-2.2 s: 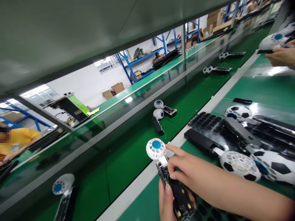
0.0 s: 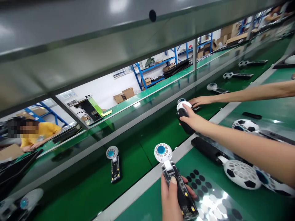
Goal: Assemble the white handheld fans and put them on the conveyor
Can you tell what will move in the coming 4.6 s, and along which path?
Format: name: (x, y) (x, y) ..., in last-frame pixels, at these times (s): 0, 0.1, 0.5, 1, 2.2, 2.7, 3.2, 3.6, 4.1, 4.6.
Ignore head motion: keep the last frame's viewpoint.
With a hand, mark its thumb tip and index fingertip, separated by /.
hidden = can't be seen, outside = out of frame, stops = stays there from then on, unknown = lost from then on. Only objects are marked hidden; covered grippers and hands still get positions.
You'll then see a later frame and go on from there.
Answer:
white handheld fan with black handle: (174, 178) (173, 178) (153, 136) (280, 70) stops
white handheld fan with black handle: (185, 118) (192, 124) (191, 150) (179, 175) (178, 181) (176, 176) (177, 175) (177, 176) (178, 178) (169, 168)
left hand: (172, 174)/(176, 175) (175, 174)/(174, 172) (158, 133)/(152, 131) (161, 156)/(176, 162) (164, 163)/(178, 168) (165, 165)/(170, 159) (166, 164)/(171, 160) (165, 165)/(173, 162) (166, 165)/(175, 167) (168, 164)/(163, 159)
right hand: (181, 117)/(183, 106) (190, 124)/(190, 110) (190, 162)/(189, 140) (198, 181)/(185, 166) (195, 177)/(200, 183) (184, 176)/(187, 182) (184, 178)/(184, 184) (184, 180)/(185, 185) (184, 183)/(178, 170) (192, 162)/(182, 160)

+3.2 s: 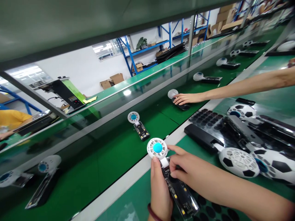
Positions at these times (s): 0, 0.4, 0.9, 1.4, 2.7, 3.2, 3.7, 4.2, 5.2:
white handheld fan with black handle: (171, 175) (171, 176) (172, 179) (160, 165) (131, 122) stops
white handheld fan with black handle: (138, 125) (138, 125) (138, 125) (138, 125) (164, 111) (150, 161) (223, 176) (195, 161) (198, 164)
left hand: (156, 156)/(162, 151) (155, 157)/(164, 152) (155, 158)/(166, 159) (159, 157)/(152, 150) (164, 117)/(166, 114) (159, 159)/(153, 152) (220, 185)/(197, 166) (204, 176)/(174, 150) (185, 166)/(173, 153)
right hand: (176, 171)/(176, 179) (176, 173)/(178, 179) (176, 178)/(170, 162) (187, 153)/(175, 151) (177, 179)/(179, 180) (189, 151)/(191, 156) (212, 135)/(213, 142) (200, 164)/(202, 170) (198, 168)/(189, 157)

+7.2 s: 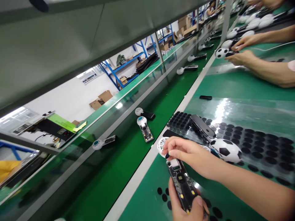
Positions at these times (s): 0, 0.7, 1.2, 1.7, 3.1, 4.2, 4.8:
white handheld fan with black handle: (178, 175) (174, 165) (175, 166) (169, 171) (119, 135) stops
white handheld fan with black handle: (104, 142) (104, 142) (104, 142) (104, 142) (135, 111) (134, 204) (139, 198)
right hand: (170, 155)/(174, 159) (182, 173)/(183, 177) (183, 174)/(182, 178) (173, 175)/(167, 158) unknown

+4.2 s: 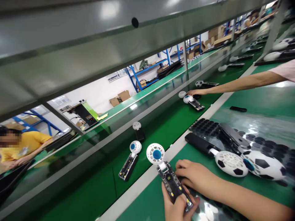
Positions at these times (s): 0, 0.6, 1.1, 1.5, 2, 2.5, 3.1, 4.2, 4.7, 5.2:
white handheld fan with black handle: (168, 176) (169, 175) (167, 171) (168, 167) (171, 166) (171, 166) (173, 169) (171, 173) (176, 144) (164, 123)
left hand: (184, 193)/(169, 180) (185, 190)/(169, 180) (184, 189)/(168, 181) (188, 190)/(170, 180) (189, 191)/(170, 180) (187, 192)/(170, 180) (189, 193)/(170, 180) (158, 165)/(157, 165) (160, 148)/(157, 149) (157, 123)/(154, 123)
right hand: (184, 177)/(179, 183) (182, 176)/(177, 179) (180, 178)/(179, 183) (180, 169)/(182, 172) (177, 175)/(178, 178) (178, 176)/(178, 179) (179, 177)/(177, 182) (194, 172)/(186, 168) (196, 179)/(186, 178) (200, 179)/(187, 175)

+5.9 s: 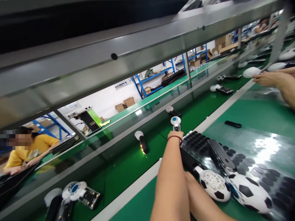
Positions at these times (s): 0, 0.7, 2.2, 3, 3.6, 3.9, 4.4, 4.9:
white handheld fan with black handle: (177, 127) (149, 193) (152, 186) (151, 188) (152, 195) (151, 199) (158, 170) (158, 127)
white handheld fan with black handle: (85, 194) (85, 194) (85, 194) (85, 194) (85, 194) (85, 194) (85, 194) (116, 192)
left hand: (179, 128)/(179, 130) (169, 200)/(160, 192) (179, 208)/(161, 189) (180, 209)/(161, 189) (181, 207)/(160, 189) (181, 205)/(160, 187) (157, 178)/(157, 169) unknown
right hand: (179, 180)/(171, 181) (178, 182)/(176, 183) (165, 188)/(167, 197) (167, 192)/(160, 180) (163, 191)/(162, 171) (163, 193)/(161, 172) (168, 156)/(167, 142) (159, 120)/(160, 118)

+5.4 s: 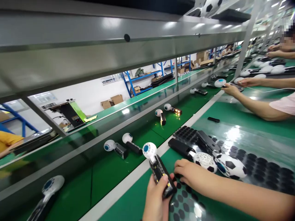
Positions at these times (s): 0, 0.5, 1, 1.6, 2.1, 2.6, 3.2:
white handheld fan with black handle: (158, 169) (157, 171) (158, 164) (159, 165) (163, 169) (160, 168) (123, 143)
white handheld fan with black handle: (132, 144) (132, 144) (132, 144) (132, 144) (132, 144) (154, 126) (152, 125)
left hand: (165, 172)/(159, 167) (173, 180)/(157, 173) (176, 188)/(158, 173) (177, 186)/(157, 174) (166, 180)/(158, 174) (161, 168)/(154, 167) (144, 134)/(149, 134)
right hand: (184, 179)/(176, 179) (181, 174)/(183, 180) (166, 170)/(167, 173) (168, 172)/(167, 175) (170, 176)/(165, 167) (160, 133)/(159, 129) (163, 137)/(157, 127)

